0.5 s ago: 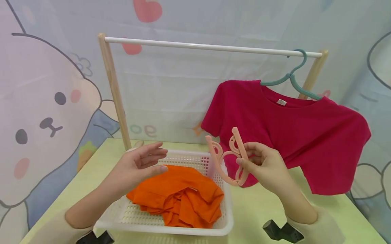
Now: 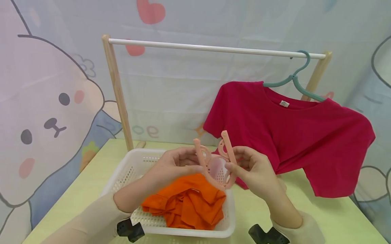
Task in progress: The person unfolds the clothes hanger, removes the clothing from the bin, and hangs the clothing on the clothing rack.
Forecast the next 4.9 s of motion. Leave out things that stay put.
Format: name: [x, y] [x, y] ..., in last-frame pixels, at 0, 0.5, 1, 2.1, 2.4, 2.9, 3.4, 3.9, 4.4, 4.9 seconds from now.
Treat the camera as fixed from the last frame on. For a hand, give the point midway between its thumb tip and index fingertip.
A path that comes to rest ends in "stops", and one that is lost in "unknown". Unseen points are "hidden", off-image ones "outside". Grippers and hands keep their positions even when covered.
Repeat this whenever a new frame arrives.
pink folding clothes hanger: [220, 180] [214, 187] [214, 181] [208, 166] [207, 167] [206, 172] [206, 179] [206, 177] [202, 175] [196, 172]
left hand: [202, 158] [205, 168] [200, 162] [191, 149] [191, 150] [189, 153] [193, 158] [192, 156] [183, 156] [179, 155]
right hand: [222, 158] [217, 163] [225, 160] [235, 165] [234, 167] [241, 167] [234, 179] [232, 176] [235, 164] [248, 156]

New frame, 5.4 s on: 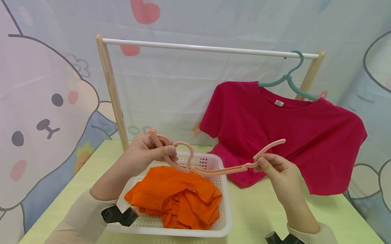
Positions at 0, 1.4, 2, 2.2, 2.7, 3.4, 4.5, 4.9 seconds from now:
pink folding clothes hanger: [190, 169] [189, 163] [192, 157] [196, 158] [202, 163] [203, 166] [215, 150] [215, 149]
left hand: [172, 152] [171, 148] [176, 142] [182, 143] [190, 146] [193, 149] [189, 150] [189, 152]
right hand: [252, 156] [250, 158] [237, 159] [231, 152] [206, 156] [202, 164] [212, 149] [214, 147]

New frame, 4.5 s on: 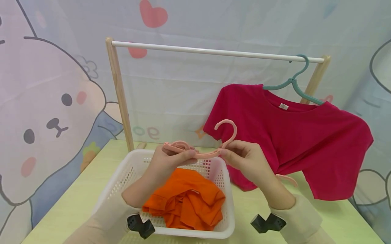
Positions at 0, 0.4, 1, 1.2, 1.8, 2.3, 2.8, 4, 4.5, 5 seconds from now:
pink folding clothes hanger: [219, 151] [220, 150] [221, 148] [221, 149] [225, 152] [225, 157] [229, 156] [238, 152] [241, 150] [243, 147]
left hand: [193, 150] [194, 152] [196, 153] [196, 154] [196, 158] [198, 167] [198, 160] [181, 145] [179, 147] [178, 149]
right hand: [217, 150] [218, 148] [219, 145] [219, 146] [224, 150] [223, 156] [226, 155] [235, 150] [238, 148] [240, 145]

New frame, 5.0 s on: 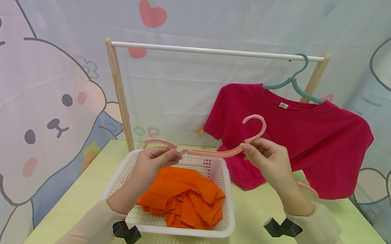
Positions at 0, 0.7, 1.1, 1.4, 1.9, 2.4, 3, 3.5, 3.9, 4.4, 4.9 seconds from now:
pink folding clothes hanger: [243, 146] [244, 145] [241, 146] [239, 149] [243, 148] [252, 151] [253, 157] [252, 159] stops
left hand: [178, 148] [178, 149] [175, 146] [174, 144] [179, 143] [178, 168] [169, 189] [169, 193] [166, 193] [161, 182] [159, 160]
right hand: [240, 145] [240, 144] [237, 147] [234, 150] [236, 148] [244, 151] [244, 157] stops

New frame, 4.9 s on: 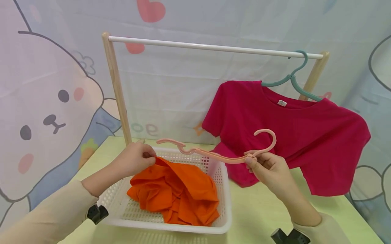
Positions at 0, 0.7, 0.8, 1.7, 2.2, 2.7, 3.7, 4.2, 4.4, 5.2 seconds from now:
pink folding clothes hanger: [249, 158] [248, 158] [248, 157] [239, 155] [231, 155] [224, 155] [221, 156] [221, 157] [219, 158] [215, 153]
left hand: [157, 157] [158, 139] [160, 137] [182, 140] [194, 148] [204, 153] [199, 161] [193, 165] [196, 164] [206, 159]
right hand: [241, 157] [240, 157] [240, 157] [232, 155] [224, 156] [218, 156] [214, 158] [215, 159] [214, 160] [208, 157]

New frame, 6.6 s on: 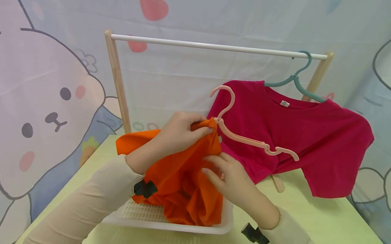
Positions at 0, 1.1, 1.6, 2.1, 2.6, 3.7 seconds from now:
pink folding clothes hanger: [218, 121] [212, 116] [196, 102] [191, 95] [186, 115] [155, 125]
orange T-shirt: [180, 176] [180, 174] [185, 166] [184, 160] [177, 168] [176, 175]
left hand: [209, 130] [206, 124] [191, 112] [185, 109] [181, 125] [154, 134]
right hand: [200, 165] [211, 174] [231, 150] [234, 144] [230, 161] [250, 168]

